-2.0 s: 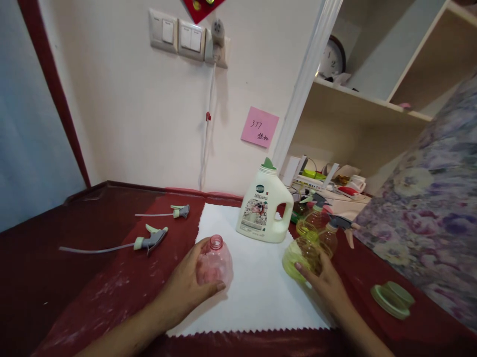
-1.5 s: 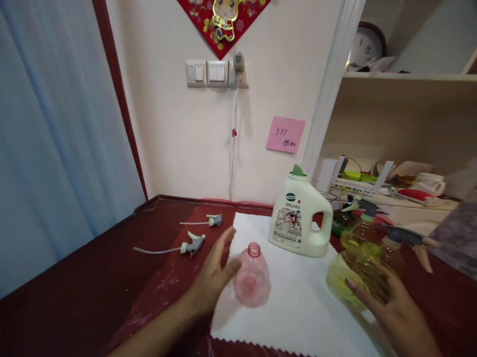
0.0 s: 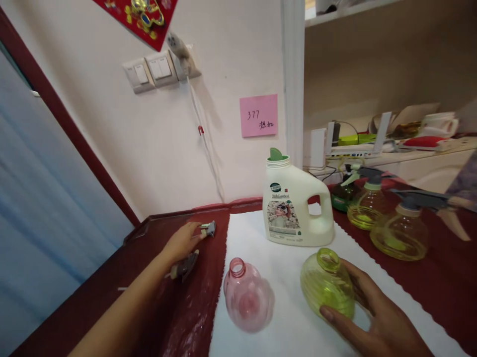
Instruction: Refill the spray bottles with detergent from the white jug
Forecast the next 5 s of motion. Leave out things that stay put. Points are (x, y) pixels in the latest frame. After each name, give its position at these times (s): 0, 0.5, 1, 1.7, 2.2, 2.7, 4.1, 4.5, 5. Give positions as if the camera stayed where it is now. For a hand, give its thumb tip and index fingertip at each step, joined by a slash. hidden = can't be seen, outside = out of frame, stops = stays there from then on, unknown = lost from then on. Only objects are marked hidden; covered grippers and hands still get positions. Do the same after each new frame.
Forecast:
yellow translucent spray bottle: (327, 288) (323, 288) (324, 290) (321, 285) (321, 284) (327, 289) (354, 326) (349, 322) (348, 321)
grey and green trigger spray head with tube: (186, 266) (184, 265) (154, 239) (297, 170) (315, 165) (310, 231) (320, 249) (316, 250) (311, 247)
left hand: (203, 235)/(204, 228) (178, 281)/(187, 267) (154, 256)/(155, 239) (350, 209)/(311, 181) (383, 204)/(326, 176) (341, 256)/(308, 233) (342, 272)/(316, 242) (348, 280)/(318, 244) (342, 258)/(322, 250)
right hand: (323, 302)/(329, 260) (320, 304)/(324, 261) (322, 307)/(323, 259) (324, 311)/(322, 256) (324, 314)/(321, 256) (327, 316)/(323, 257) (337, 256)/(304, 243) (330, 262)/(310, 255) (326, 255)/(309, 244)

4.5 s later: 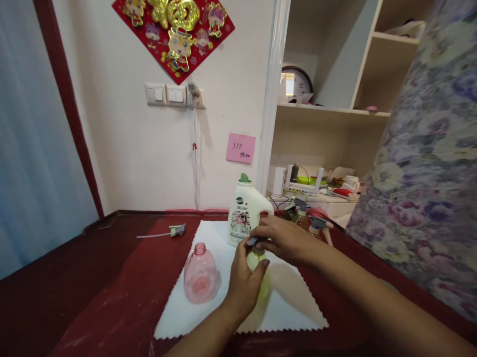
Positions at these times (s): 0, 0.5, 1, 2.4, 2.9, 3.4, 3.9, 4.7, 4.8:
left hand: (266, 258)/(256, 238) (266, 247)/(257, 242) (272, 254)/(267, 240) (273, 249)/(271, 239) (271, 250)/(265, 236) (272, 247)/(272, 240) (272, 247)/(264, 242) (274, 250)/(268, 243) (274, 250)/(268, 244)
right hand: (258, 246)/(249, 242) (258, 243)/(251, 238) (260, 242)/(254, 238) (265, 241)/(258, 234) (262, 240)/(254, 234) (264, 240)/(256, 235) stops

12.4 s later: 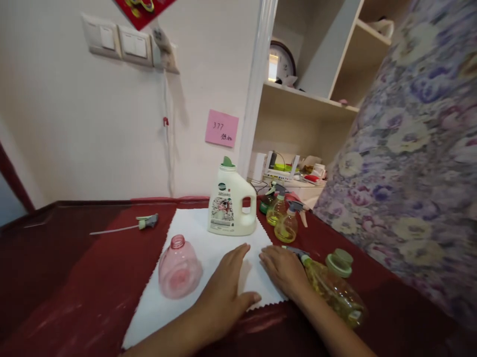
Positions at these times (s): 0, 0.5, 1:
yellow translucent spray bottle: (337, 294) (331, 280) (338, 277)
left hand: (251, 294)/(246, 246) (308, 263)/(320, 259) (304, 259)/(317, 256)
right hand: (261, 252)/(259, 253) (241, 263)/(238, 249) unknown

